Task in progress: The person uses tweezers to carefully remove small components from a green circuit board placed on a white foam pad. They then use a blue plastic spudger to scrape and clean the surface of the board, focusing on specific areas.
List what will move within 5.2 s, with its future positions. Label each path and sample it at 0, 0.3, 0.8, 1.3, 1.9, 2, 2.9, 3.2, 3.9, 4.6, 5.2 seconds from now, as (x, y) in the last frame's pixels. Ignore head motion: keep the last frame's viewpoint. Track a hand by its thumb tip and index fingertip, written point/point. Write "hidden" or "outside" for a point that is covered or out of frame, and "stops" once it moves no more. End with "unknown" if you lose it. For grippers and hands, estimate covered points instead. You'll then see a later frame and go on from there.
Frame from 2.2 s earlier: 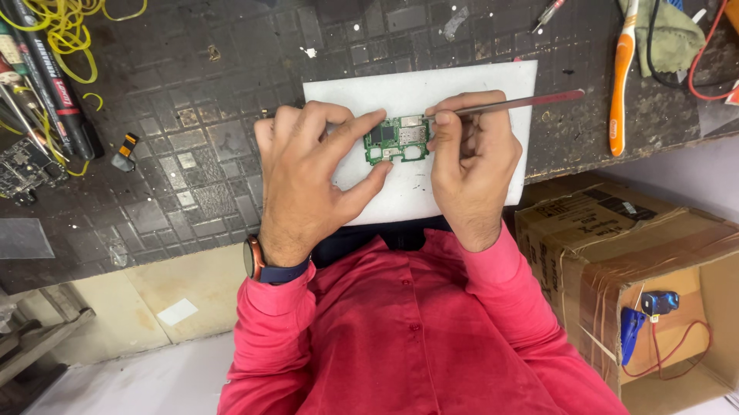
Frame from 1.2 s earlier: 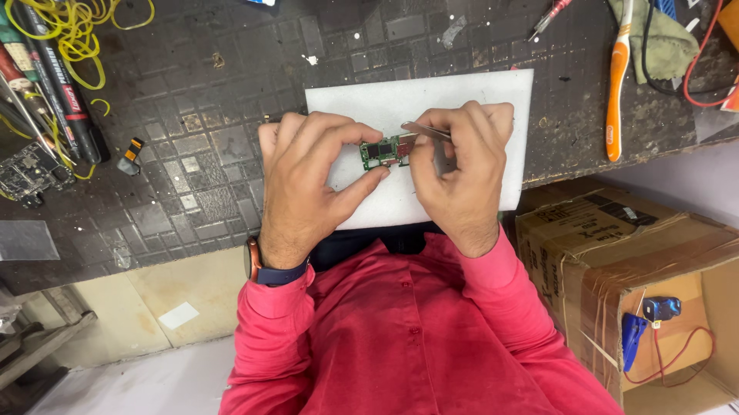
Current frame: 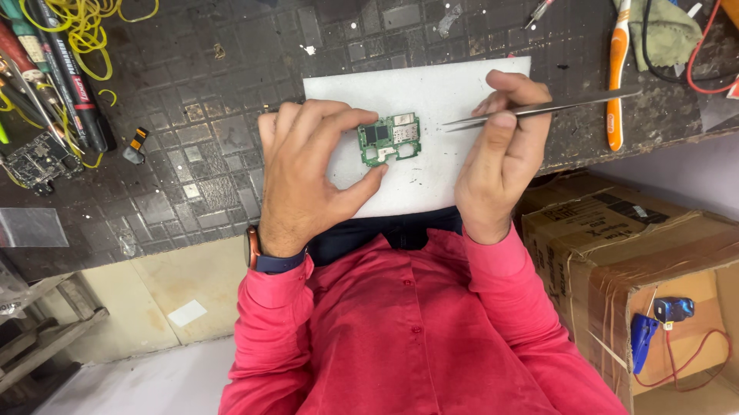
green circuit board: (388, 138) (387, 142) (389, 143) (388, 176) (395, 158) (393, 144) (385, 143) (384, 157) (382, 148) stops
metal tweezers: (540, 110) (532, 109) (547, 105) (539, 103) (528, 107) (526, 109) (531, 111) (534, 107) (532, 106) (502, 100) (532, 49)
left hand: (380, 168)/(370, 118) (372, 171)/(369, 120) (374, 172)/(369, 125) (363, 158)/(376, 154) (370, 163)/(358, 152) (372, 155)/(353, 146) (386, 173)/(367, 115) (381, 163)/(360, 142) (396, 138)/(388, 105) (405, 184)/(388, 116) (402, 185)/(388, 122)
right hand: (502, 114)/(495, 88) (497, 111)/(508, 95) (538, 107)/(508, 91) (524, 106)/(499, 95) (517, 108)/(496, 101) (514, 109)/(494, 103) (544, 114)/(497, 112) (547, 108)/(498, 108) (545, 110)/(494, 83) (489, 99)/(495, 46) (658, 14)/outside

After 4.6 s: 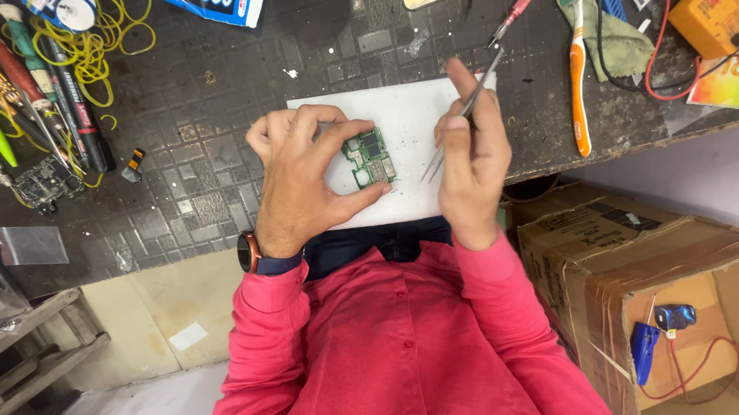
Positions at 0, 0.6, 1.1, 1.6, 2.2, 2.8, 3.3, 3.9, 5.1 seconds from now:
metal tweezers: (465, 112) (490, 68) stops
blue utility knife: (614, 9) (605, 2) hidden hidden (472, 160) (439, 153) (479, 154) (465, 147) (471, 152)
right hand: (457, 112)/(461, 66) (610, 32)/(625, 13) (630, 17)/(641, 14) unknown

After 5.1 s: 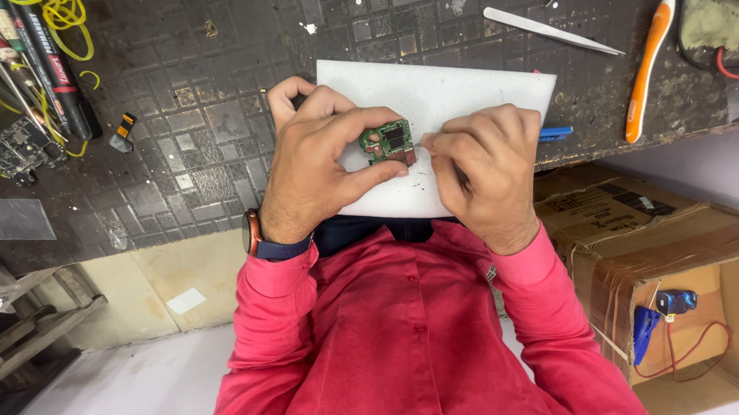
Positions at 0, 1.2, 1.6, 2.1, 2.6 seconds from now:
blue utility knife: (508, 137) (503, 140) (500, 132) (493, 142) (495, 153)
left hand: (404, 173)/(391, 122) (400, 170)/(390, 121) (400, 172)/(389, 121) (398, 167)/(392, 115) (403, 165)/(397, 97)
right hand: (436, 147)/(432, 144) (426, 142)/(434, 153) (429, 147)/(428, 146) (427, 149)/(430, 149) (419, 146)/(423, 149)

